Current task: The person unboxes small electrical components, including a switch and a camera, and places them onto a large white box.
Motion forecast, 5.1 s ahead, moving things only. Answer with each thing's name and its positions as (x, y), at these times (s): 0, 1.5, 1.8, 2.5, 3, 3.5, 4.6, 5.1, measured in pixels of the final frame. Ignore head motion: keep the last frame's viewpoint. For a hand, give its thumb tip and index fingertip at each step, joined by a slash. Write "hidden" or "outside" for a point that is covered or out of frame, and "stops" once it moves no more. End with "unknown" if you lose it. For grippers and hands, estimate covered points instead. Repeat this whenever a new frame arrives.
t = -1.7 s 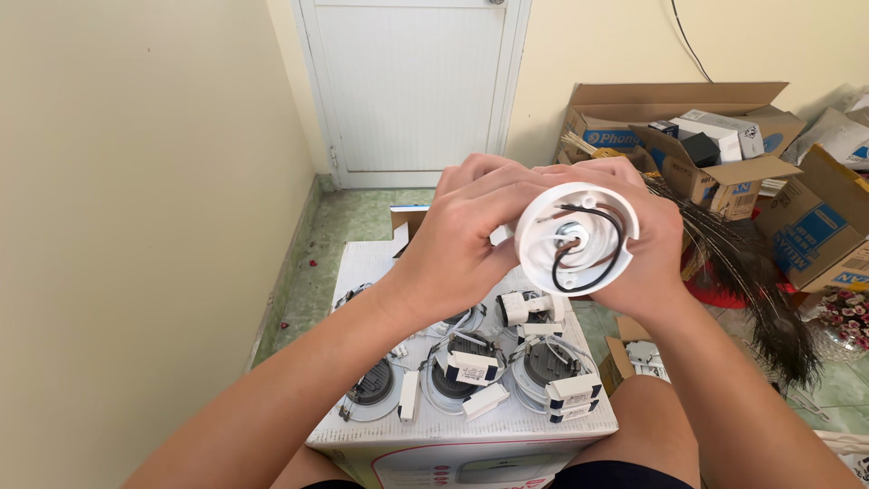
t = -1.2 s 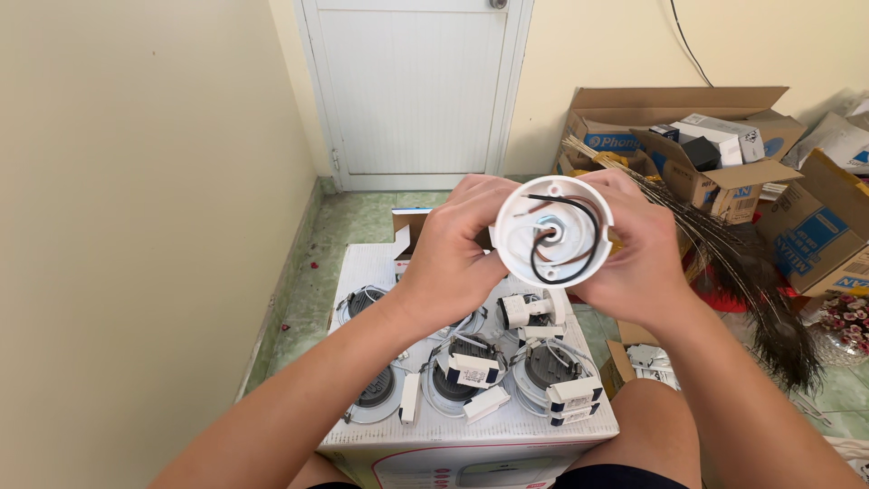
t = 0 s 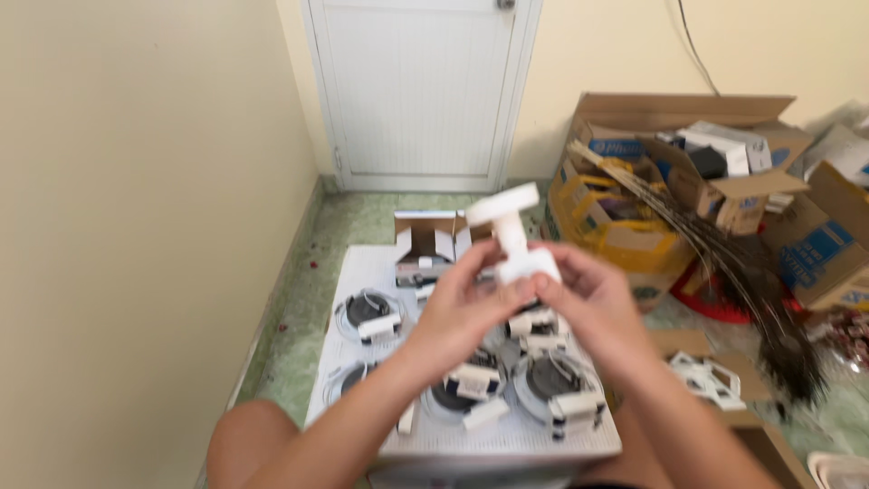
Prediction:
white motion sensor with black face: (516, 247) (427, 248) (418, 247) (419, 235) (415, 264) (413, 274) (419, 268) (419, 268)
small blue-green product box: (428, 253) (404, 235) (402, 238) (402, 252) (405, 252) (410, 257) (417, 264) (417, 264)
small clear bag of screws: hidden (420, 344) (420, 344) (420, 344) (420, 344) (420, 344) (415, 331) (470, 315)
left hand: (535, 281)/(522, 245) (413, 268)/(397, 248) (407, 273)/(400, 260) (388, 269)/(387, 258) (387, 274)/(386, 258) (389, 275)/(389, 260) (399, 314)/(401, 312) (467, 326)/(459, 309)
right hand: (528, 281)/(521, 253) (423, 262)/(412, 253) (414, 258)/(401, 251) (421, 250)/(417, 240) (439, 268)/(435, 264) (438, 272)/(435, 271) (426, 327)/(428, 339) (483, 327)/(475, 317)

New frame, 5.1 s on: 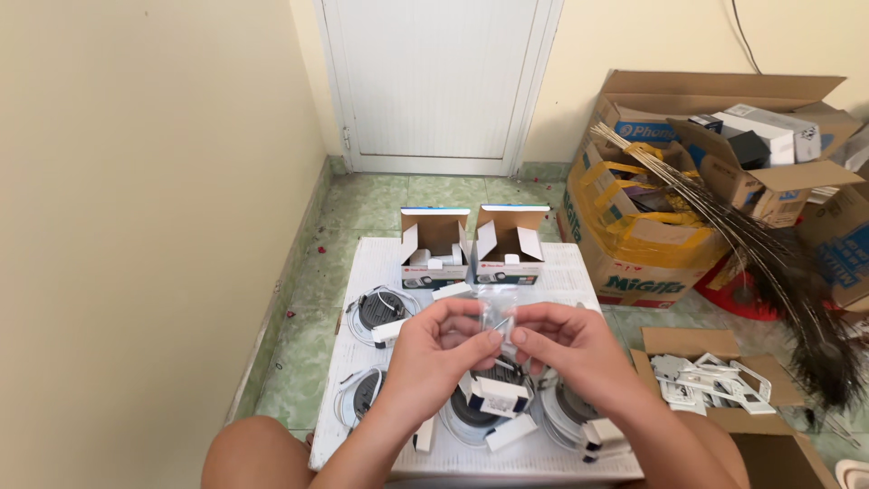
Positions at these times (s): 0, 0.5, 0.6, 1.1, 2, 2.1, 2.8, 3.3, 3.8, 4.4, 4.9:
small clear bag of screws: (497, 318) (537, 304) (538, 305) (554, 307) (547, 322) (547, 322) (556, 310) (554, 292) (548, 303) (434, 270) hidden
left hand: (497, 335)/(487, 313) (545, 333)/(527, 306) (547, 333)/(530, 307) (533, 314)/(548, 304) (547, 319)/(537, 285) (547, 318)/(538, 289) (547, 308)/(556, 305) (553, 316)/(545, 307) (536, 326)/(529, 321) (406, 273)/(406, 269) (402, 271)/(403, 255)
right hand: (513, 335)/(503, 322) (550, 337)/(542, 313) (552, 335)/(543, 312) (558, 324)/(558, 306) (564, 331)/(565, 281) (564, 330)/(563, 282) (566, 328)/(572, 310) (572, 323)/(575, 297) (561, 319)/(573, 273) (468, 262)/(466, 263) (451, 236)/(446, 233)

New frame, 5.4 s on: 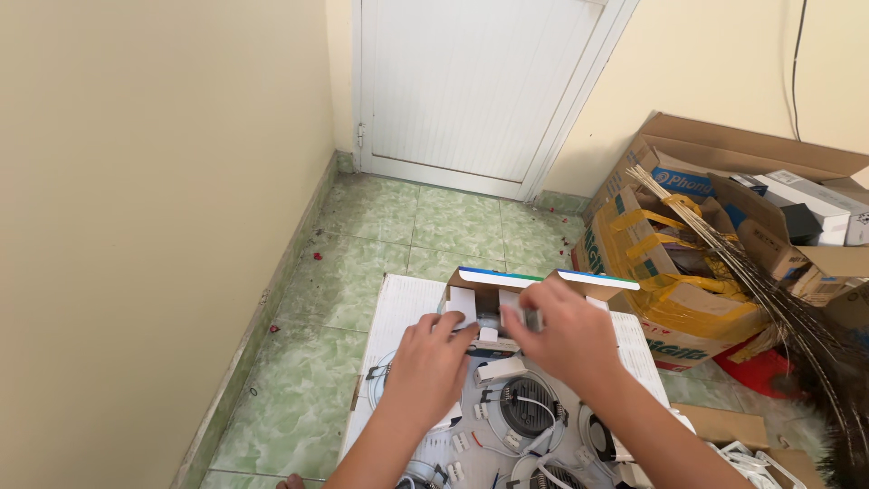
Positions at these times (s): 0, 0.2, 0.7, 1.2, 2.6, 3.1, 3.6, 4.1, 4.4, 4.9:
white motion sensor with black face: (604, 436) (604, 436) (604, 436) (604, 436) (604, 436) (604, 436) (626, 438) (658, 447) outside outside
small blue-green product box: (483, 322) (486, 318) (481, 319) (481, 320) (478, 322) (492, 326) (527, 355) stops
left hand: (461, 355)/(474, 328) (475, 365)/(481, 329) (470, 371)/(473, 362) (459, 348)/(465, 333) (462, 353)/(465, 332) (466, 366)/(463, 330) (474, 424)/(479, 409) outside outside outside
right hand: (510, 303)/(528, 314) (522, 291)/(520, 279) (501, 331)/(508, 322) (501, 351)/(504, 334) (491, 335)/(494, 334) (545, 339)/(534, 327) (652, 446)/(630, 424) (659, 465)/(644, 437) outside outside/(799, 479)

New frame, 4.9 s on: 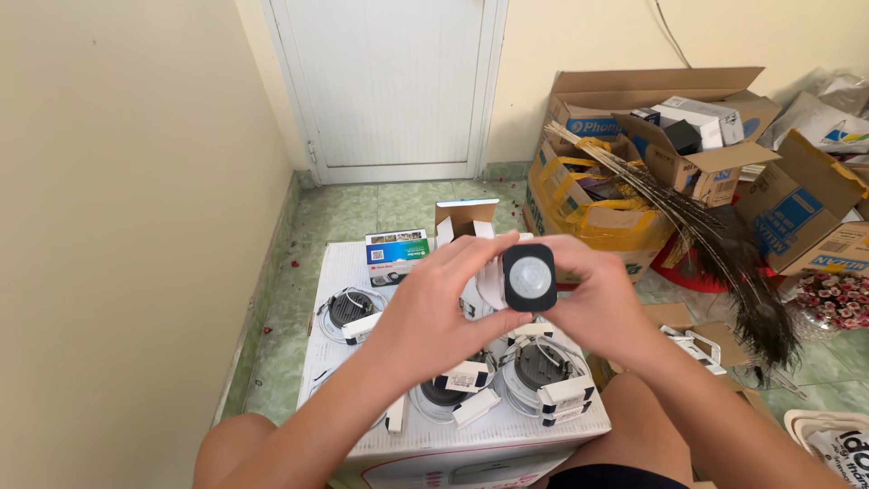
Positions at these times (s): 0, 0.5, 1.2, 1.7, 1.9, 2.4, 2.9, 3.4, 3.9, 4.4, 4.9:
white motion sensor with black face: (520, 277) (504, 209) (508, 182) (510, 200) (511, 203) (514, 196) (510, 201) (519, 210) (536, 214) (553, 221) (540, 219)
left hand: (528, 321)/(521, 238) (515, 250)/(519, 172) (483, 192)/(528, 163) (492, 223)/(531, 165) (517, 239)/(533, 154) (538, 247)/(529, 163) (536, 238)/(527, 183) (537, 268)/(532, 184) (539, 275)/(534, 184) (563, 274)/(569, 187) (557, 276)/(564, 185)
right hand: (519, 296)/(512, 260) (513, 231)/(509, 195) (525, 158)/(519, 160) (522, 184)/(522, 175) (507, 213)/(519, 172) (529, 229)/(516, 189) (518, 234)/(509, 218) (524, 236)/(516, 202) (518, 247)/(521, 213) (515, 253)/(528, 237) (513, 253)/(524, 232)

